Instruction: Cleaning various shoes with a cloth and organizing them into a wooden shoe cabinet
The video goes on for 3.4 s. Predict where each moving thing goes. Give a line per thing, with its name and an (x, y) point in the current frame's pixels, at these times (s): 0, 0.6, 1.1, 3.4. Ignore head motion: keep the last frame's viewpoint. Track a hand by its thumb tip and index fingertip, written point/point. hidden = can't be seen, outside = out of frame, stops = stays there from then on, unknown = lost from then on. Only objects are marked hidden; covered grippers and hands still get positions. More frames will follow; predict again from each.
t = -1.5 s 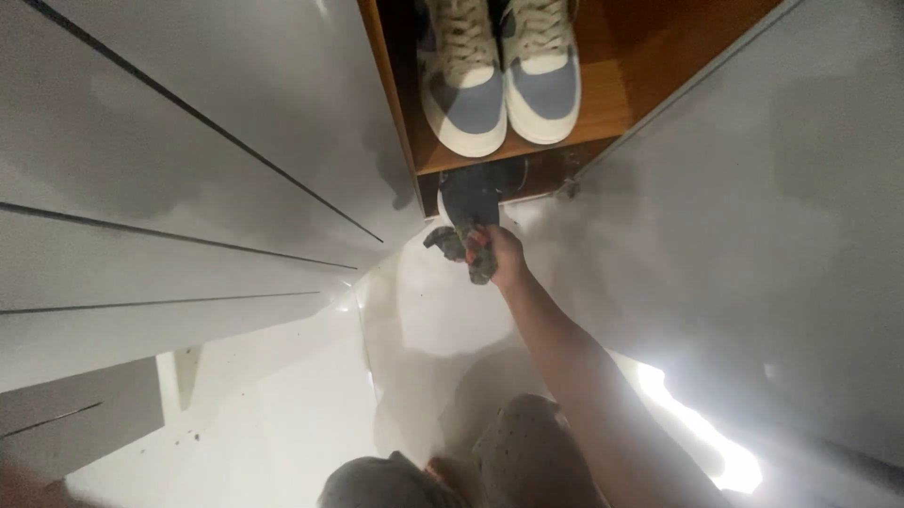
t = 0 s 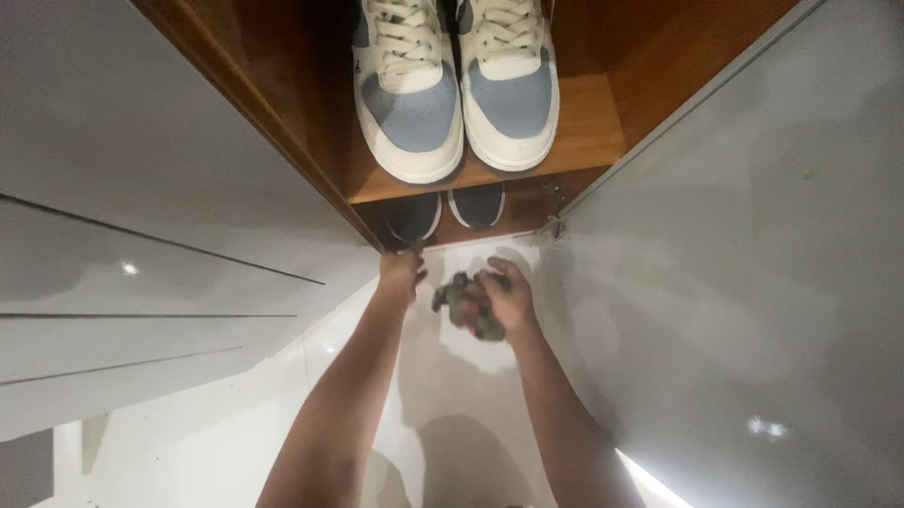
grey and red cleaning cloth: (469, 305) (473, 255) (501, 229) outside
left hand: (421, 241)/(415, 238) (469, 214)/(472, 142) (457, 205)/(440, 139) unknown
right hand: (483, 274)/(488, 262) (486, 219)/(477, 219) (503, 188)/(562, 133) outside

